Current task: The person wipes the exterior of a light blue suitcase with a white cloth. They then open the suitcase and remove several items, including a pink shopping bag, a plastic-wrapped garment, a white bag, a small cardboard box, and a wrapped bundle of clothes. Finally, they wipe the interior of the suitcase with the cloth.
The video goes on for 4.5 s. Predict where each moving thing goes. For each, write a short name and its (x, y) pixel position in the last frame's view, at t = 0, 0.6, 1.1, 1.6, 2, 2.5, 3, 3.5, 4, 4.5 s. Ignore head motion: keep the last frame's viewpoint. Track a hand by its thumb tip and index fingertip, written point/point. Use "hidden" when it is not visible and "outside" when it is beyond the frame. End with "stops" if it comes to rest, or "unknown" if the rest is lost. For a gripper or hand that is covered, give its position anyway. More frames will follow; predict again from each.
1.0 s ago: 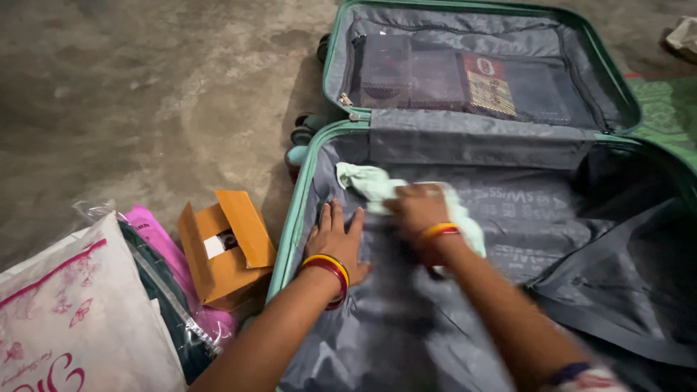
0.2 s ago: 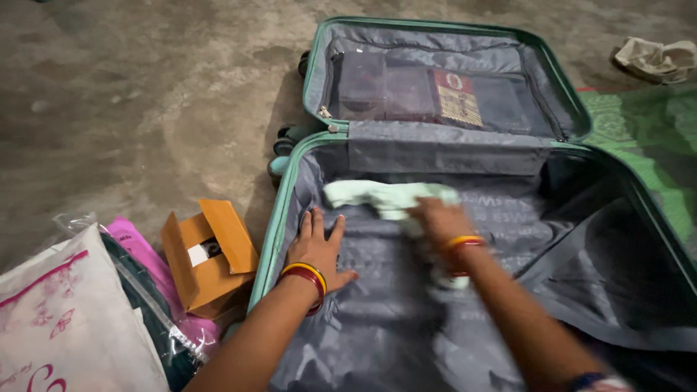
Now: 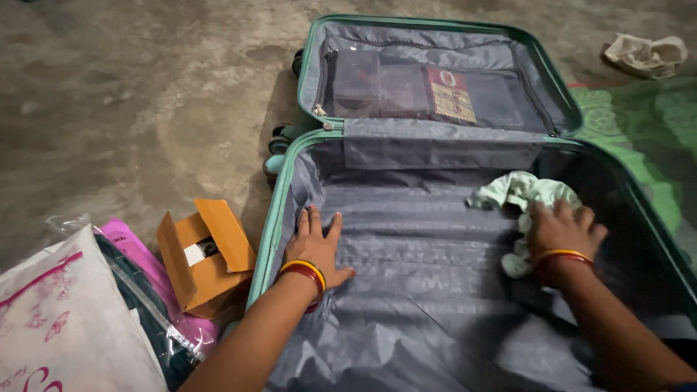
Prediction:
pale mint-white wiping cloth: (527, 200) (414, 253) (374, 249) (514, 245) (410, 256) (410, 246) (493, 287) (423, 317) (338, 343) (402, 338)
left hand: (352, 275)/(336, 212) (352, 276)/(338, 217) (345, 286)/(342, 216) (360, 297)/(341, 215) (353, 314)/(345, 220) (355, 315)/(347, 222) (351, 315)/(346, 223) (338, 325)/(347, 229) (376, 298)/(368, 255) (390, 309)/(380, 253)
right hand: (529, 230)/(528, 212) (451, 270)/(437, 265) (345, 281)/(362, 266) (461, 253)/(506, 239) (433, 272)/(441, 263) (378, 283)/(389, 248) (489, 307)/(476, 282) (442, 335)/(412, 304) (355, 372)/(326, 338) (424, 359)/(411, 326)

